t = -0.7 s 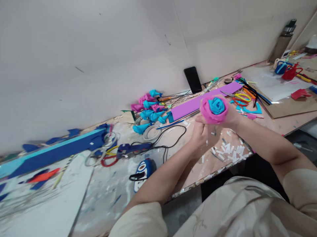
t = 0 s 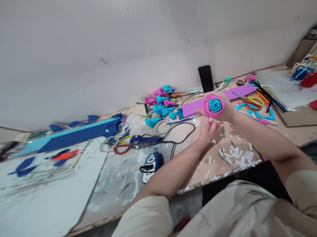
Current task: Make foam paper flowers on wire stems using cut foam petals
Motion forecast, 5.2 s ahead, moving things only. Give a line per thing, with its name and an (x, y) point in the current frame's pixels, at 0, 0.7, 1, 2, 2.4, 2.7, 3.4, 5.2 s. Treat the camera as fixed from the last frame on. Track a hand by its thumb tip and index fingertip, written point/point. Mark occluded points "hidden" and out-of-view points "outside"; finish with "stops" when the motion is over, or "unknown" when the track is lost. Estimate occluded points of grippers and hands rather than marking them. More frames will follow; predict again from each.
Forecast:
pink and blue foam rose on a wire stem: (214, 105) (231, 88) (233, 84) (208, 81) (211, 78) (211, 77) (201, 62) (204, 93)
blue pipe cleaner: (180, 120) (180, 120) (180, 120) (180, 120) (180, 120) (180, 120) (180, 120) (209, 110)
left hand: (215, 120)/(215, 115) (216, 121)/(216, 121) (216, 121)/(216, 122) (216, 117)/(217, 120) (215, 117)/(217, 121) (215, 117)/(217, 120) (218, 120)/(219, 119) (214, 125)/(218, 122)
right hand: (192, 114)/(210, 108) (211, 95)/(223, 92) (214, 91)/(225, 85) (204, 90)/(209, 96) (207, 86)/(208, 90) (208, 87)/(209, 90) (206, 87)/(209, 94) unknown

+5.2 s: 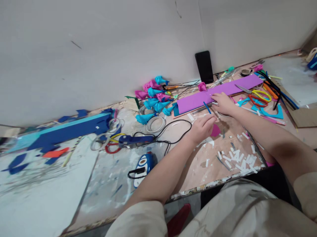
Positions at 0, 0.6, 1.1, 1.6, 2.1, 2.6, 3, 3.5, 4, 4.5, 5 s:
pink and blue foam rose on a wire stem: (202, 86) (200, 87) (198, 87) (198, 86) (196, 86) (196, 87) (196, 87) (196, 86) stops
blue pipe cleaner: (208, 108) (211, 97) (208, 95) (209, 96) (204, 99) (206, 101) (206, 100) (204, 98) (205, 99) (207, 96) (208, 98)
left hand: (213, 124)/(218, 121) (204, 113)/(205, 111) (205, 112)/(203, 108) (204, 110)/(197, 107) (201, 108)/(199, 107) (203, 110)/(201, 107) (203, 110)/(205, 108) (201, 109)/(203, 107) (202, 110)/(201, 106) (203, 110)/(204, 111) (202, 112)/(204, 113)

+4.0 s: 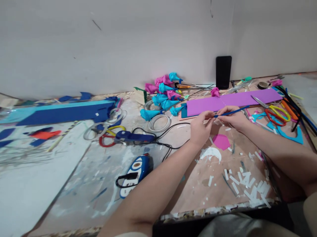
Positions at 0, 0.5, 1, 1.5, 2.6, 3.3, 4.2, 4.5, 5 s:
blue pipe cleaner: (232, 111) (231, 109) (232, 112) (232, 111) (232, 112) (231, 111) (228, 108) (223, 106) (221, 104)
left hand: (214, 118)/(214, 114) (216, 119)/(217, 120) (214, 120)/(215, 122) (215, 121)/(216, 123) (215, 118)/(214, 117) (218, 118)/(210, 115) (220, 119)/(214, 115) (221, 123)/(215, 118) (219, 121)/(211, 115)

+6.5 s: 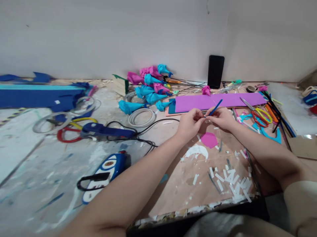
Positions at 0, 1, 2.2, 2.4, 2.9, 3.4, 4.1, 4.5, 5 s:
blue pipe cleaner: (215, 108) (217, 106) (216, 111) (216, 111) (218, 112) (219, 114) (215, 111) (200, 114) (216, 111)
left hand: (205, 119)/(202, 118) (207, 118)/(207, 116) (203, 113)/(198, 110) (204, 112)/(198, 110) (206, 114)/(201, 112) (206, 116)/(201, 113) (206, 115)/(201, 112) (210, 123)/(208, 118) (208, 119)/(201, 110)
right hand: (205, 118)/(205, 117) (207, 115)/(210, 113) (205, 116)/(205, 112) (204, 116)/(205, 111) (206, 115)/(205, 112) (206, 115)/(205, 115) (205, 117)/(206, 115) (204, 121)/(206, 119) (205, 116)/(204, 114)

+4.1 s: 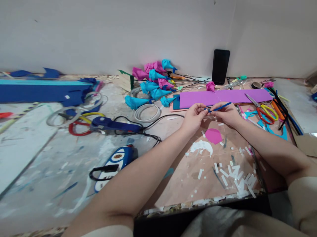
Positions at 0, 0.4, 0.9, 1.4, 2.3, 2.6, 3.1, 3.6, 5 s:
blue pipe cleaner: (220, 107) (205, 109) (221, 107) (222, 107) (210, 104) (213, 103) (220, 104) (221, 106) (221, 107)
left hand: (210, 111)/(205, 108) (215, 119)/(212, 114) (212, 115)/(205, 106) (212, 112)/(207, 111) (211, 116)/(208, 112) (211, 116)/(208, 112) (212, 113)/(209, 112) (211, 112)/(210, 111) (212, 113)/(211, 112)

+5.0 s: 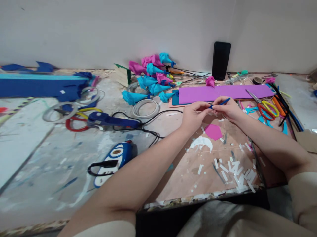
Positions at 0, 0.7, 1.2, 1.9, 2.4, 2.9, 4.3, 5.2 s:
left hand: (211, 109)/(211, 107) (210, 109)/(212, 111) (210, 109)/(212, 112) (212, 109)/(210, 107) (212, 107)/(206, 104) (212, 108)/(204, 104) (212, 107)/(203, 104) (212, 107)/(207, 106)

